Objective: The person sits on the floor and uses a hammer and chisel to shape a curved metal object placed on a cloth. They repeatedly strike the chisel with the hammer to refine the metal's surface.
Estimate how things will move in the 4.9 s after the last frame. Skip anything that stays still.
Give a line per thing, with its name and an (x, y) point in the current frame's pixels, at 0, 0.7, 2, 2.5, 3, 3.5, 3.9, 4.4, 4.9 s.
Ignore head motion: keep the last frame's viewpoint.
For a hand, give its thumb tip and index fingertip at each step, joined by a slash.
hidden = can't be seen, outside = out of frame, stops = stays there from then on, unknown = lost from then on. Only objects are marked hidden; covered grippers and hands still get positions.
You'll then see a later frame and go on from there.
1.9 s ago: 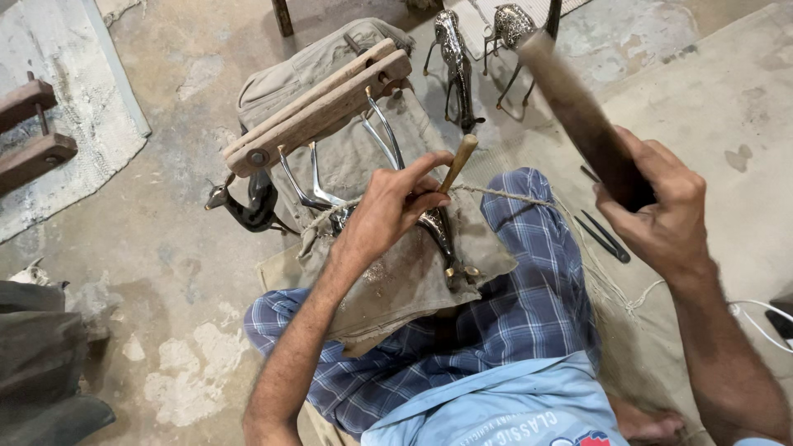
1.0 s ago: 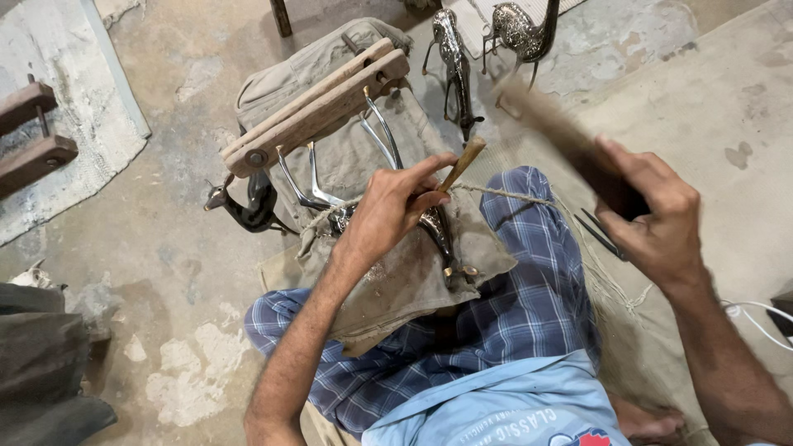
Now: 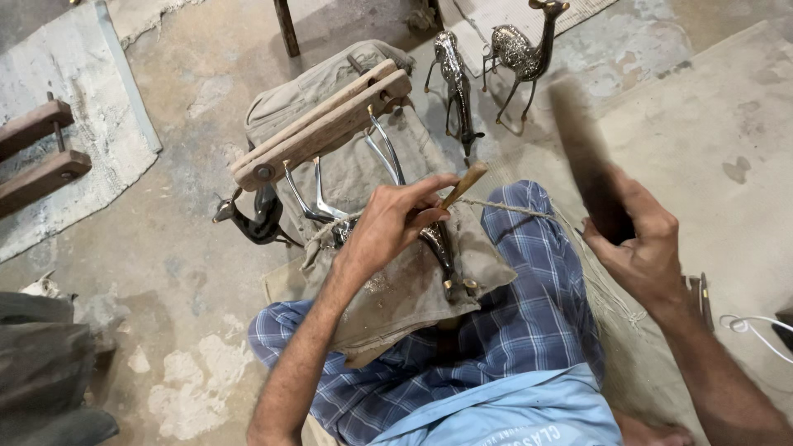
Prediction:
wooden mallet stick: (590, 164) (579, 199) (561, 189) (574, 186) (588, 186) (596, 174) (573, 211) (588, 221) (586, 217)
small brass-coloured chisel: (458, 190) (469, 196) (463, 185) (467, 185) (467, 187) (469, 188) (467, 189) (481, 207) (478, 200)
left hand: (444, 216)/(457, 178) (450, 222)/(466, 182) (453, 212)/(464, 181) (452, 212)/(463, 178) (451, 214)/(464, 175) (452, 216)/(464, 173) (450, 216)/(465, 175) (457, 230)/(478, 196) (457, 226)/(474, 188)
right hand: (584, 224)/(590, 164) (581, 245)/(594, 192) (588, 233)/(587, 176) (588, 232)/(592, 176) (590, 237)/(597, 178) (588, 236)/(597, 179) (592, 256)/(594, 202) (552, 274)/(561, 269) (566, 259)/(584, 232)

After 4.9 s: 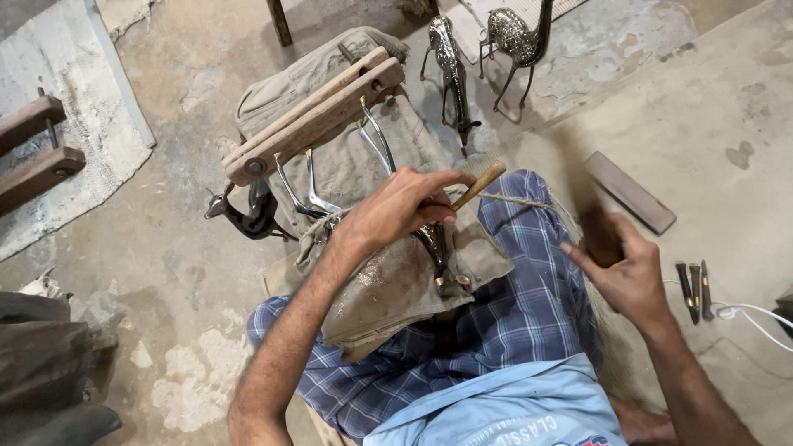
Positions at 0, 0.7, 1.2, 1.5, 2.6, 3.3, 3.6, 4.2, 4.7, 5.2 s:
wooden mallet stick: (587, 204) (573, 209) (588, 204) (555, 222) (559, 159) (556, 153) (570, 129) (559, 140) (571, 133) (574, 116)
small brass-coloured chisel: (475, 190) (476, 192) (476, 190) (476, 191) (453, 164) (445, 160) stops
left hand: (453, 217)/(471, 177) (454, 217)/(474, 178) (449, 216)/(473, 178) (450, 216)/(474, 178) (443, 198)/(447, 157) (438, 193)/(440, 151) (437, 193)/(438, 152) (435, 193)/(439, 153) (438, 194)/(441, 153) (432, 195)/(439, 155)
right hand: (566, 248)/(585, 220) (560, 259)/(575, 225) (556, 261)/(573, 230) (552, 264)/(572, 233) (561, 224)/(581, 170) (586, 204)/(577, 140) (581, 189)/(584, 121) (583, 195)/(581, 135) (580, 197)/(581, 137) (578, 196)/(578, 126)

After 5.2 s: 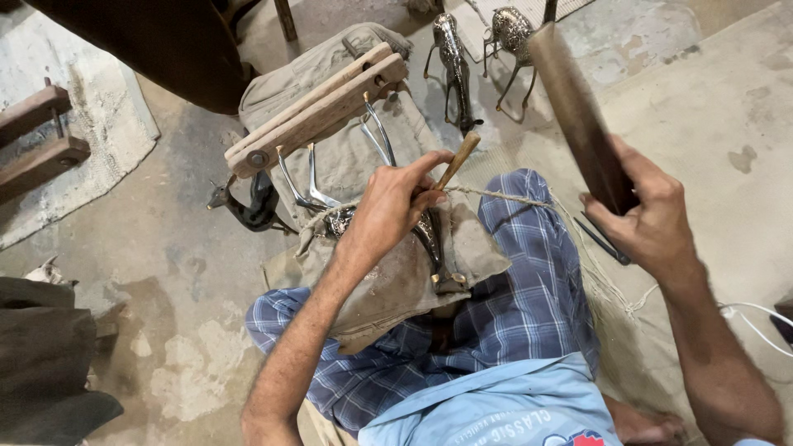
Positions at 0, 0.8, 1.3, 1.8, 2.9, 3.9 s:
wooden mallet stick: (584, 124) (578, 122) (562, 146) (556, 165) (570, 172) (562, 160)
right hand: (584, 202)/(587, 134) (580, 188)/(586, 130) (584, 191)/(588, 126) (584, 199)/(579, 145) (590, 206)/(599, 149) (596, 185)/(594, 128)

